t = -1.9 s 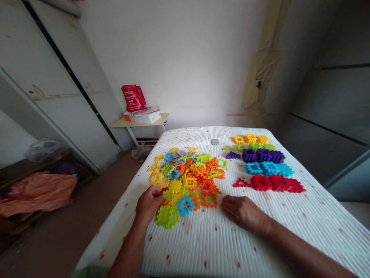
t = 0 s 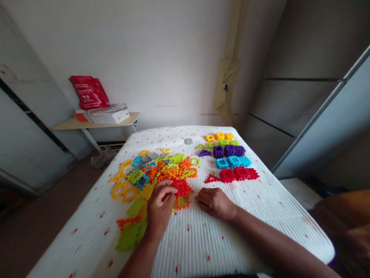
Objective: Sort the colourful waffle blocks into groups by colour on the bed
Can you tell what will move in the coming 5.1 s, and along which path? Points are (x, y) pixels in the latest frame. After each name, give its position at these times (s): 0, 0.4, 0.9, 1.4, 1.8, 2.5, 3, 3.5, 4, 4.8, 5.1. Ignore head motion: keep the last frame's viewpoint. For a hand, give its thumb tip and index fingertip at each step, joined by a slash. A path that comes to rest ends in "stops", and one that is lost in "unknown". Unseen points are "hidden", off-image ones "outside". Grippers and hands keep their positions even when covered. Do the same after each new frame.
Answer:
red square waffle block: (182, 188) (190, 196) (206, 188) (249, 171) (248, 171) (247, 172) (251, 175) stops
pile of mixed-colour waffle blocks: (152, 182) (152, 182) (152, 182) (152, 182) (152, 182) (152, 182) (152, 182) (157, 185) (153, 186) (149, 188) (148, 189)
left hand: (172, 193)/(175, 193) (183, 200)/(187, 203) (183, 202)/(190, 199) (181, 200)/(186, 200) (181, 200)/(186, 200) (179, 199)/(185, 200) (149, 183)/(155, 181) (152, 166)/(152, 162) (146, 176)/(148, 173) (135, 173)/(141, 173) (125, 172)/(129, 171)
right hand: (199, 201)/(200, 204) (195, 213)/(192, 188) (209, 198)/(203, 183) (248, 175)/(242, 167) (247, 176)/(241, 168) (245, 175)/(239, 169) (239, 179)/(235, 171) (190, 212)/(190, 214) (180, 193)/(181, 194) (173, 168)/(175, 166) (182, 169)/(180, 168)

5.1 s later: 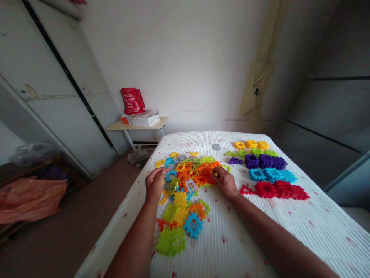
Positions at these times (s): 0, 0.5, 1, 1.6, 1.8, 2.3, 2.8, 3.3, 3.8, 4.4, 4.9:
pile of mixed-colour waffle blocks: (186, 190) (184, 192) (185, 191) (186, 191) (185, 189) (185, 189) (184, 189) (183, 189) (184, 187) (185, 186) (187, 182)
left hand: (164, 171)/(167, 170) (156, 173)/(156, 173) (152, 173)/(148, 170) (164, 168)/(163, 165) (158, 166)/(156, 163) (166, 160)/(164, 158) (163, 156)/(164, 154) (155, 184)/(157, 175) (175, 249)/(172, 209) (175, 226)/(172, 204) (176, 223)/(180, 216)
right hand: (213, 174)/(211, 174) (202, 198)/(200, 201) (218, 178)/(214, 174) (211, 177)/(212, 170) (214, 173)/(217, 167) (203, 169)/(207, 163) (205, 165)/(204, 162) (202, 232)/(195, 202) (196, 224)/(190, 211) (208, 225)/(201, 216) (214, 226)/(209, 220)

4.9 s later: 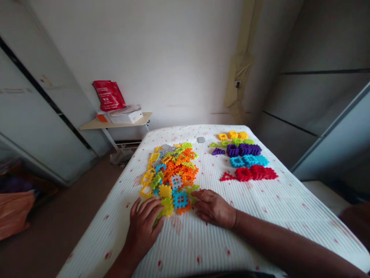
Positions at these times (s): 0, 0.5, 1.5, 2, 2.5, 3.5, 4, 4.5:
green square waffle block: (164, 205) (161, 203) (199, 179) (236, 130) (236, 140) hidden hidden hidden
left hand: (162, 216)/(166, 209) (154, 214)/(158, 206) (197, 177)/(186, 165) (187, 169)/(175, 160) (182, 167)/(173, 162) (158, 169)/(156, 167) (155, 186)/(154, 181) (150, 179)/(153, 176)
right hand: (198, 213)/(194, 208) (197, 212)/(195, 208) (203, 181)/(198, 166) (237, 137)/(234, 128) (240, 142)/(235, 136) unknown

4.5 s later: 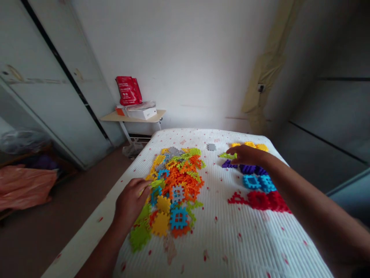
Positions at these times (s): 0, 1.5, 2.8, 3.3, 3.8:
green square waffle block: (155, 184) (252, 145) hidden hidden hidden
left hand: (150, 187)/(153, 183) (173, 181)/(177, 174) (144, 179)/(146, 177) (159, 182)/(164, 179) (159, 178)/(163, 179)

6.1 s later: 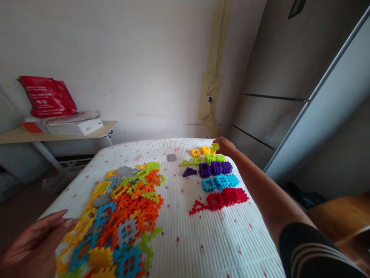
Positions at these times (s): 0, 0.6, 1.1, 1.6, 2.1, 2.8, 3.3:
green square waffle block: (215, 147) (215, 153) (215, 158) (216, 162) hidden hidden hidden
green frame waffle block: hidden hidden hidden hidden hidden (128, 195) (137, 208)
green frame waffle block: hidden hidden hidden hidden hidden (133, 194) (136, 208)

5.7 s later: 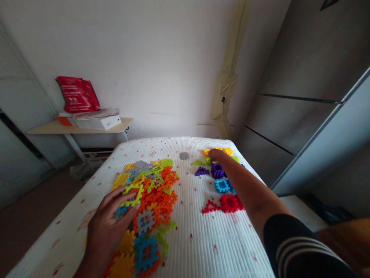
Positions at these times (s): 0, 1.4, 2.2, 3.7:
green frame waffle block: (133, 195) (141, 207) (209, 159) (208, 161)
left hand: (135, 203)/(133, 197) (141, 209)/(141, 195) (129, 205)/(126, 189) (173, 164)/(169, 160)
right hand: (207, 159)/(208, 156) (141, 216)/(138, 200) (211, 162)/(208, 156) (204, 223)/(197, 210)

